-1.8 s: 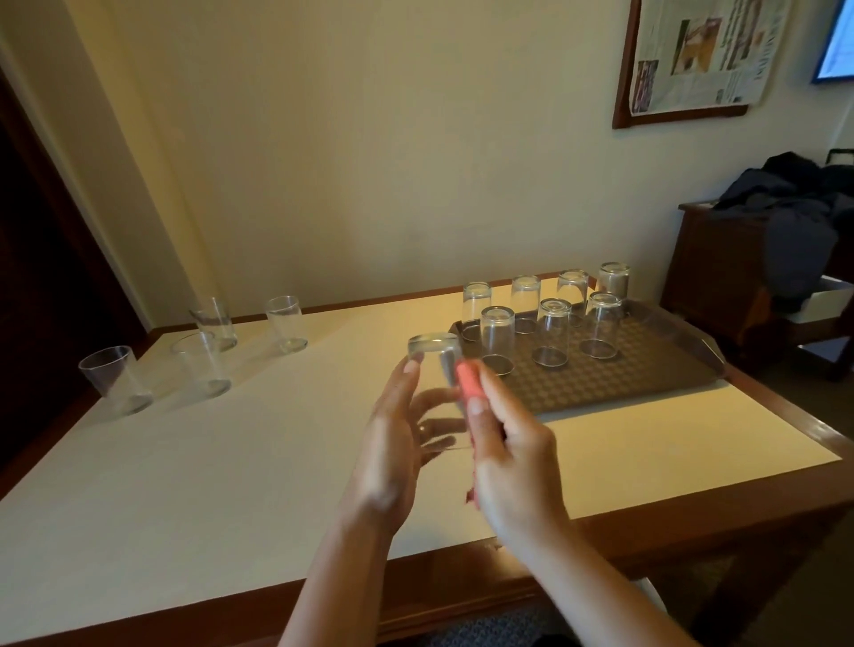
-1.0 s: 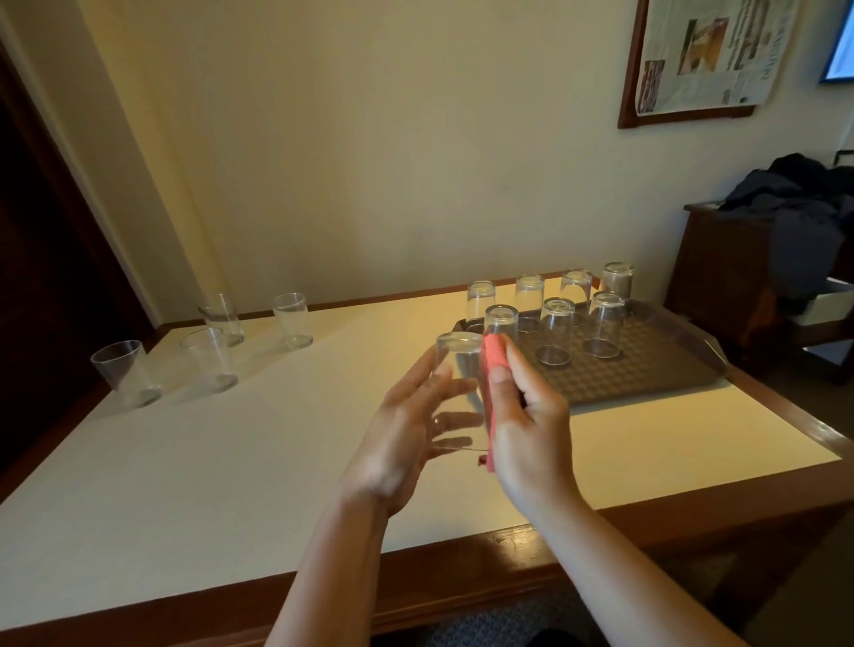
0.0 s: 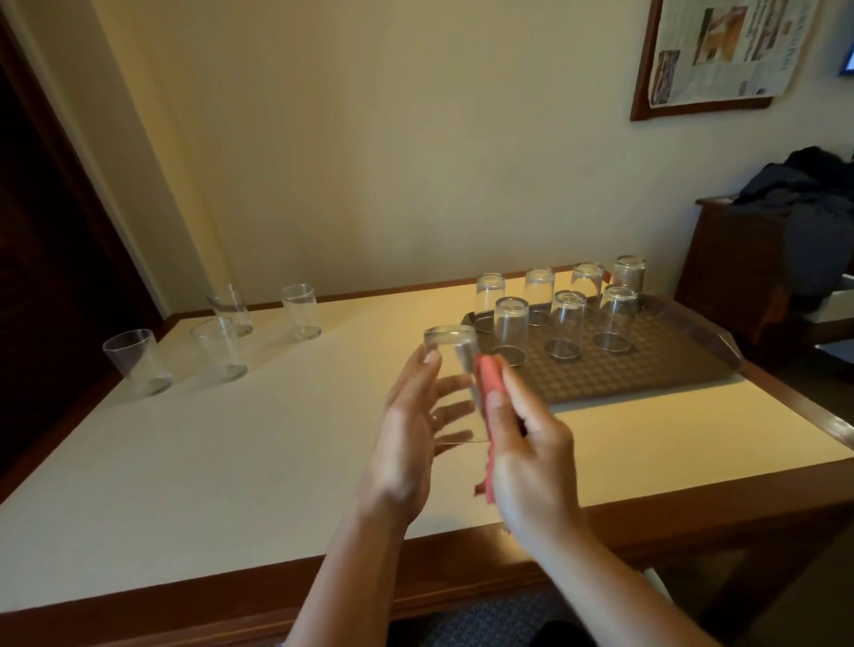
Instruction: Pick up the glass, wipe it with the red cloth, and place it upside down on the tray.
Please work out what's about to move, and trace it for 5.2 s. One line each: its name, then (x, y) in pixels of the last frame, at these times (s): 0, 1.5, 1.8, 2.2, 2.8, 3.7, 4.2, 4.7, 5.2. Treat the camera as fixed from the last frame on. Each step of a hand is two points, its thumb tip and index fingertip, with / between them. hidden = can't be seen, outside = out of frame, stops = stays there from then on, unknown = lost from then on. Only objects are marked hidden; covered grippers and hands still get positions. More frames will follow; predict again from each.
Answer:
clear drinking glass: (455, 383) (448, 383) (443, 383) (457, 386) (482, 376) (469, 383) (483, 393) (456, 373) (460, 376)
red cloth: (490, 383) (482, 388) (480, 395) (496, 392) (518, 358) (505, 390) (519, 365) (493, 380) (494, 375)
left hand: (449, 359)/(460, 343) (435, 361)/(448, 344) (455, 358)/(450, 352) (470, 364)/(463, 350) (474, 353)/(490, 333) (466, 359)/(470, 333) (483, 379)/(486, 346) (469, 357)/(452, 332) (445, 351)/(455, 331)
right hand: (495, 388)/(492, 346) (484, 391)/(475, 357) (484, 404)/(469, 369) (498, 402)/(487, 364) (518, 364)/(508, 323) (504, 399)/(491, 363) (521, 372)/(520, 332) (497, 393)/(487, 353) (499, 386)/(496, 343)

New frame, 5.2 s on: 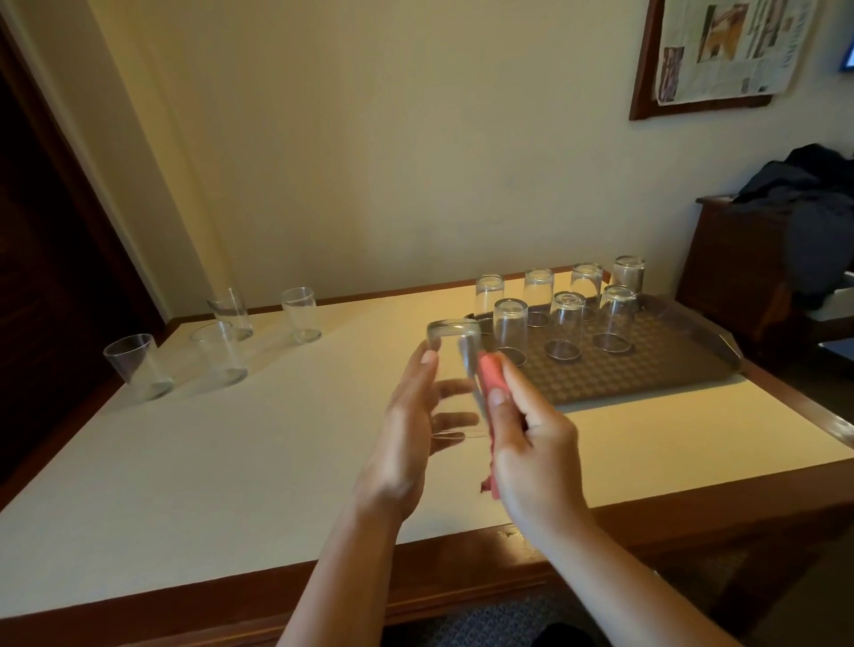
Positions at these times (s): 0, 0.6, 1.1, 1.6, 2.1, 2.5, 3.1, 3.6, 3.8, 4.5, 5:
clear drinking glass: (458, 379) (459, 366) (460, 365) (488, 374) (474, 358) (472, 355) (499, 372) (469, 363) (498, 382) (481, 372) (498, 379)
red cloth: (491, 379) (493, 378) (497, 384) (527, 353) (512, 374) (511, 373) (545, 342) (508, 381) (537, 348) (519, 371) (539, 354)
left hand: (442, 354)/(453, 334) (467, 348)/(462, 339) (460, 349)/(458, 332) (485, 356)/(487, 327) (489, 351)/(470, 321) (491, 346)/(471, 323) (493, 350)/(508, 318) (487, 345)/(469, 312) (489, 352)/(489, 323) (484, 357)/(480, 324) (494, 364)/(486, 326)
right hand: (497, 389)/(493, 346) (499, 389)/(490, 351) (496, 394)/(490, 353) (531, 364)/(532, 325) (516, 386)/(511, 341) (514, 384)/(508, 342) (545, 356)/(553, 312) (509, 391)/(514, 349) (542, 355)/(545, 317) (524, 384)/(524, 342) (542, 366)/(546, 323)

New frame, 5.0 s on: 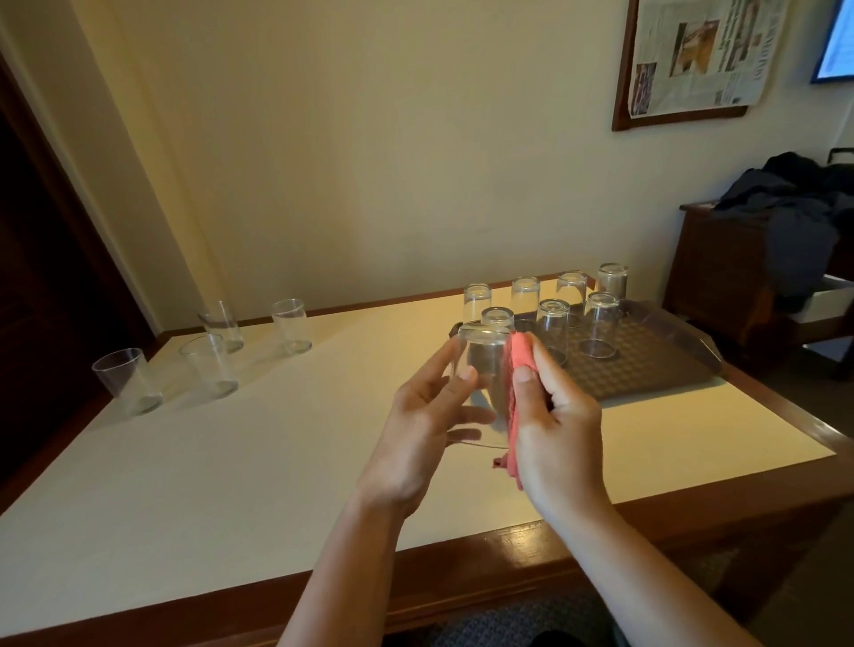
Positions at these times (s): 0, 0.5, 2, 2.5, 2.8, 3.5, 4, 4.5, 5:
clear drinking glass: (480, 386) (451, 367) (457, 420) (466, 427) (461, 432) (460, 433) (478, 441) (465, 442) (472, 449)
red cloth: (519, 360) (487, 392) (464, 393) (461, 383) (458, 387) (465, 402) (471, 390) (481, 402) (461, 405)
left hand: (475, 372)/(469, 334) (465, 358)/(449, 327) (480, 424)/(455, 379) (492, 431)/(468, 382) (485, 438)/(463, 386) (483, 434)/(462, 387) (504, 443)/(483, 396) (492, 443)/(475, 400) (504, 438)/(481, 397)
right hand: (522, 372)/(526, 331) (489, 402)/(485, 362) (486, 405)/(446, 377) (490, 388)/(450, 373) (486, 394)/(447, 372) (491, 416)/(452, 392) (498, 397)/(462, 381) (507, 406)/(473, 400) (493, 412)/(458, 407)

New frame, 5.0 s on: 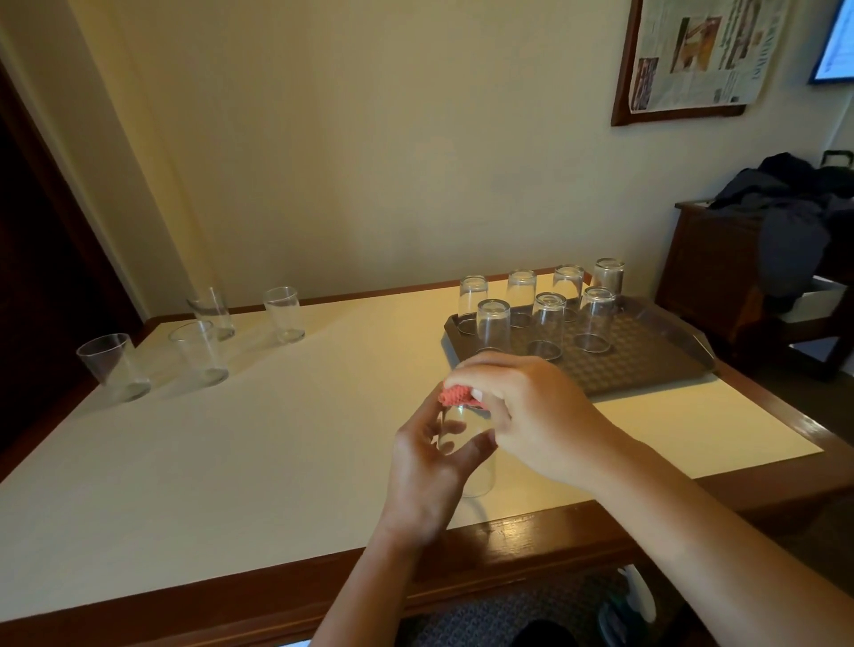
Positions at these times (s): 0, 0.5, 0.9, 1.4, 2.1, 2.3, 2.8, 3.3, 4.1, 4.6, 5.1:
clear drinking glass: (467, 442) (485, 439) (476, 441) (485, 438) (478, 437) (487, 441) (497, 434) (550, 369) (645, 338) (656, 337) (650, 318)
red cloth: (458, 396) (481, 383) (465, 398) (489, 382) (472, 396) (492, 387) (580, 440) (645, 431) (717, 403) stops
left hand: (500, 430)/(478, 389) (518, 437)/(493, 389) (513, 433)/(489, 391) (516, 434)/(495, 386) (514, 427)/(487, 382) (519, 433)/(499, 387) (522, 422)/(510, 387) (581, 356)/(557, 332) (676, 331)/(646, 302) (676, 340)/(683, 301) (658, 322)/(672, 286)
right hand: (489, 404)/(455, 398) (504, 389)/(471, 374) (495, 406)/(458, 391) (513, 385)/(480, 372) (501, 401)/(463, 387) (517, 392)/(482, 379) (585, 442)/(569, 427) (632, 450)/(640, 412) (696, 421)/(714, 384) (698, 422)/(713, 389) (699, 420)/(714, 382)

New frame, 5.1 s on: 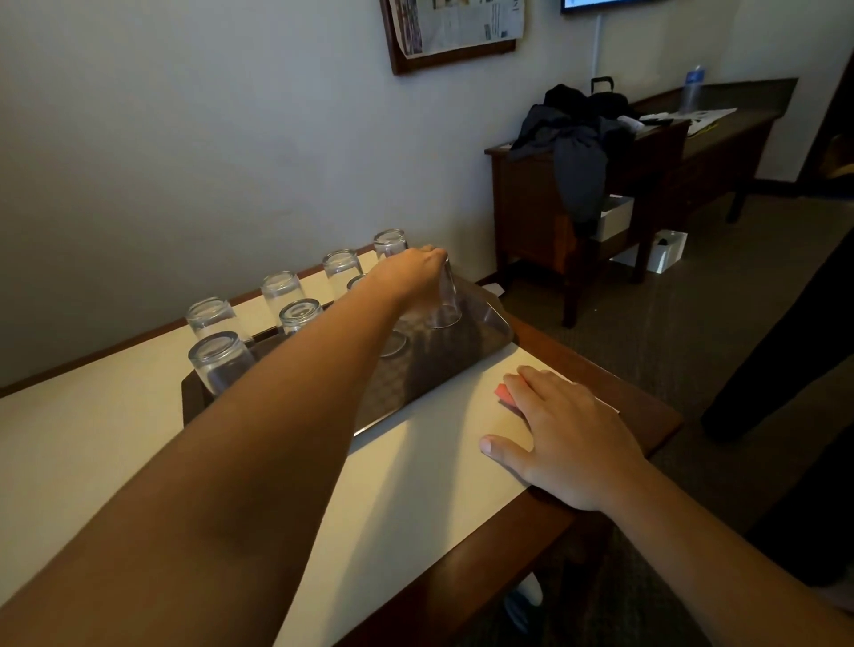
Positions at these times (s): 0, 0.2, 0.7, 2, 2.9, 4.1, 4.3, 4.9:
red cloth: (504, 394) (504, 394) (504, 394) (504, 394) (504, 394) (224, 549) (225, 504) (186, 468)
left hand: (436, 303)/(443, 253) (439, 293)/(440, 245) (392, 309)/(397, 283) outside outside outside outside outside
right hand: (480, 434)/(498, 368) (480, 434)/(498, 373) (481, 436)/(497, 374) outside outside outside/(107, 604) (126, 610)/(88, 560) outside

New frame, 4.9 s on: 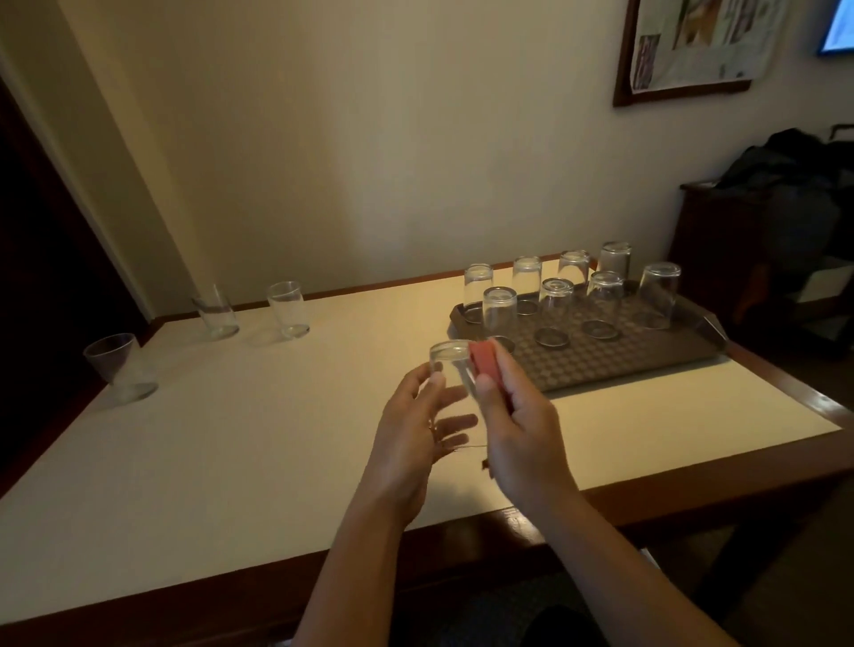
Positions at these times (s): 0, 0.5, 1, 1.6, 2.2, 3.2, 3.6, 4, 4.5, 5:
clear drinking glass: (456, 394) (457, 390) (460, 382) (437, 365) (455, 384) (432, 370) (438, 369) (454, 384) (448, 371) (452, 373)
red cloth: (484, 363) (493, 358) (491, 383) (473, 357) (490, 346) (464, 371) (466, 351) (489, 350) (486, 361) (490, 372)
left hand: (434, 368)/(449, 358) (464, 352)/(461, 348) (453, 344)/(470, 340) (445, 339)/(450, 332) (445, 360)/(456, 335) (410, 338)/(437, 328) (415, 336)/(448, 326) (441, 357)/(461, 336) (457, 352)/(455, 331) (446, 348)/(462, 331)
right hand: (480, 379)/(489, 334) (489, 370)/(491, 326) (486, 395)/(490, 349) (474, 365)/(469, 322) (492, 351)/(486, 314) (462, 382)/(451, 344) (469, 359)/(457, 321) (489, 358)/(485, 318) (486, 369)/(481, 325) (488, 380)/(489, 336)

